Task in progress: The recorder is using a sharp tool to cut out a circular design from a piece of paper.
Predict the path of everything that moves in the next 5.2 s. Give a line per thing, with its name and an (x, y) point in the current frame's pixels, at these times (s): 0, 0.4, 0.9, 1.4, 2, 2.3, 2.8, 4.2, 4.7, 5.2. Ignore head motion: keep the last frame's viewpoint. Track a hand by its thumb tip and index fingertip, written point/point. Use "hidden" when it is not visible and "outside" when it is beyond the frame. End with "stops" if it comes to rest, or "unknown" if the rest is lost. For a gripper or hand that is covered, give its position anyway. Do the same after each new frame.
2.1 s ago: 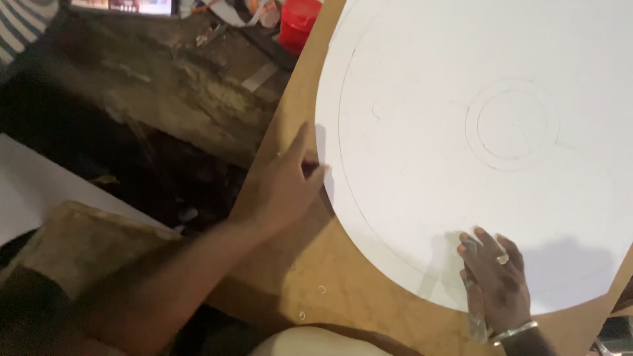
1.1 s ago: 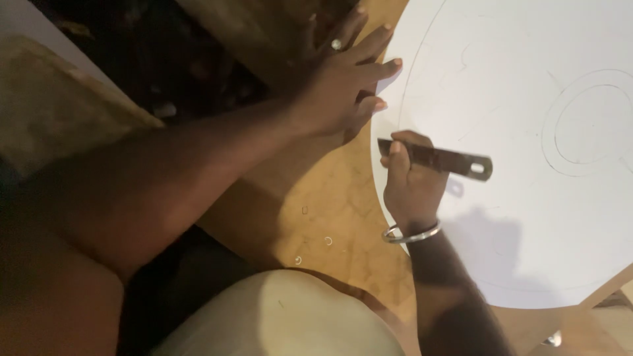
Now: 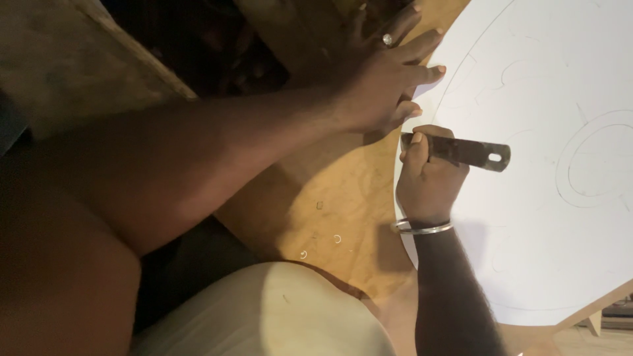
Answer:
flat metal cutting blade: (457, 150) (453, 149) (451, 152) (447, 156) (441, 150) (441, 149) (439, 153) (437, 162) (435, 177) (450, 167)
left hand: (415, 119)/(438, 75) (414, 116)/(436, 73) (413, 115)/(435, 69) (414, 113)/(433, 68) (407, 109)/(424, 64) stops
right hand: (420, 138)/(414, 136) (416, 137)/(411, 138) (412, 142)/(406, 144) (410, 147)/(404, 147) (404, 143)/(399, 146) (404, 144)/(399, 147) (403, 148)/(398, 151) (402, 159)/(396, 160) (399, 169)/(395, 176) (412, 154)/(406, 150)

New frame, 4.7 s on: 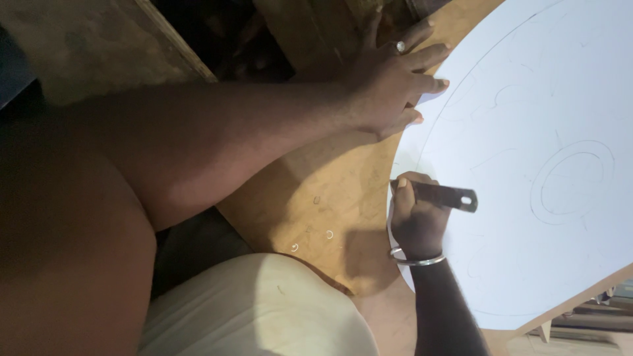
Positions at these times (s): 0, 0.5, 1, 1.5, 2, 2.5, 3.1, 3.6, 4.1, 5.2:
flat metal cutting blade: (435, 194) (450, 187) (440, 185) (437, 192) (445, 205) (438, 200) (436, 201) (435, 205) (430, 225) (390, 250)
left hand: (418, 124)/(440, 86) (418, 126)/(439, 87) (419, 126)/(442, 86) (419, 125)/(441, 86) (418, 127)/(443, 90) (421, 126)/(444, 88) (419, 127)/(444, 89) (421, 128)/(445, 90) (418, 132)/(444, 96) (424, 142)/(453, 109)
right hand: (403, 181)/(397, 187) (417, 169)/(411, 164) (409, 169)/(404, 170) (406, 179)/(398, 181) (414, 185)/(405, 184) (411, 180)/(402, 181) (408, 182)/(399, 186) (407, 188)/(400, 188) (419, 193)/(415, 176) (389, 201)/(390, 180)

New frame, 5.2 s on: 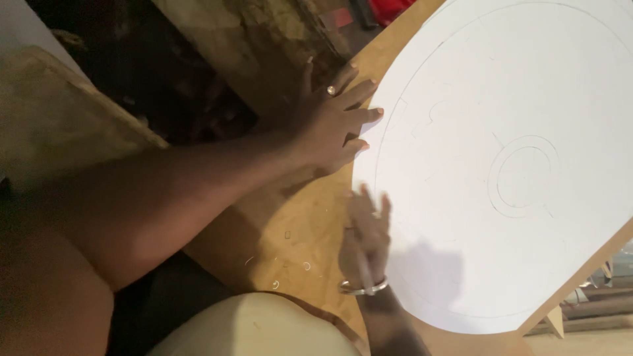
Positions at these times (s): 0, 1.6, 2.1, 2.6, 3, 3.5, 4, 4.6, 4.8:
white paper sheet with drawn circles: (514, 173) (565, 100) (495, 170) (490, 174) (476, 174) stops
flat metal cutting blade: (362, 257) hidden hidden (573, 324) (520, 286) (408, 205) (391, 181) stops
left hand: (363, 149)/(377, 114) (361, 166)/(379, 126) (354, 143)/(371, 108) (360, 145)/(379, 97) (357, 144)/(378, 97) (354, 150)/(372, 103) (352, 149)/(367, 100) stops

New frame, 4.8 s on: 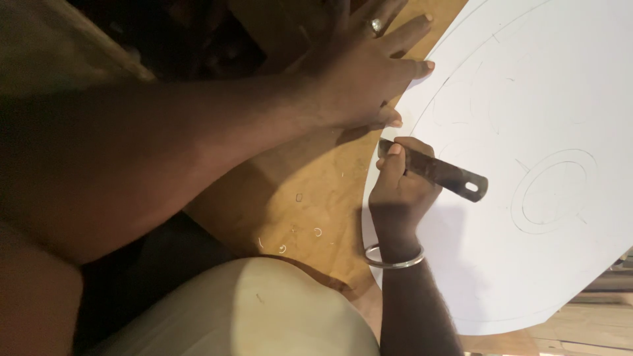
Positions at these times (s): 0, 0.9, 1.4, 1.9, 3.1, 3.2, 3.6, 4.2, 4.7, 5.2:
flat metal cutting blade: (433, 169) (424, 162) (423, 164) (421, 166) (415, 180) (414, 180) (411, 186) (406, 196) (403, 201) (401, 207)
left hand: (394, 127)/(426, 67) (391, 127)/(422, 66) (392, 125)/(421, 64) (390, 125)/(418, 63) (389, 123)/(417, 65) (389, 123)/(415, 65) stops
right hand: (399, 149)/(396, 143) (392, 145)/(387, 143) (392, 147)/(387, 145) (389, 148)/(383, 148) (382, 166)/(378, 162) (382, 166)/(377, 164) (379, 172)/(375, 167) (374, 181)/(371, 180) (372, 186)/(370, 182) (371, 191)/(366, 189)

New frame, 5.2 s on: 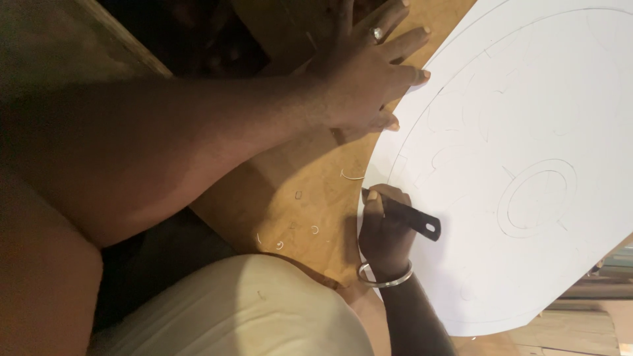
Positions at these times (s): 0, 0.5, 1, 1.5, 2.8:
flat metal cutting blade: (402, 213) (414, 225) (411, 212) (406, 210) (412, 224)
right hand: (374, 195)/(369, 194) (379, 207)/(378, 203) (380, 192)/(380, 187) (376, 193)/(375, 189) (376, 205)/(375, 202)

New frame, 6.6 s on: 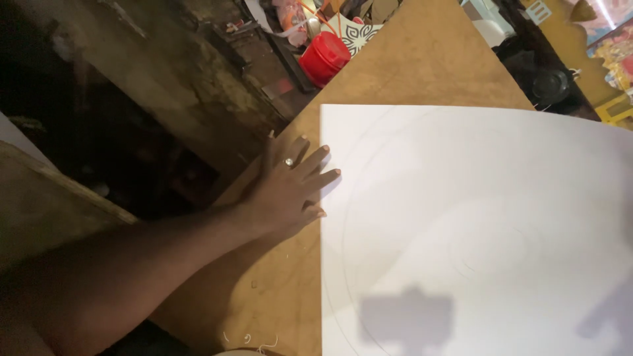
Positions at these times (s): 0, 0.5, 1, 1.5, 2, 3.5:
white paper sheet with drawn circles: (490, 242) (495, 222) (452, 235) (452, 242) (443, 248) (442, 253)
flat metal cutting blade: hidden hidden hidden (428, 172) (357, 206) (390, 180)
left hand: (324, 218)/(338, 173) (328, 231)/(333, 184) (322, 233)/(334, 189) (332, 223)/(336, 176) (331, 211)/(336, 176) (322, 202)/(330, 187)

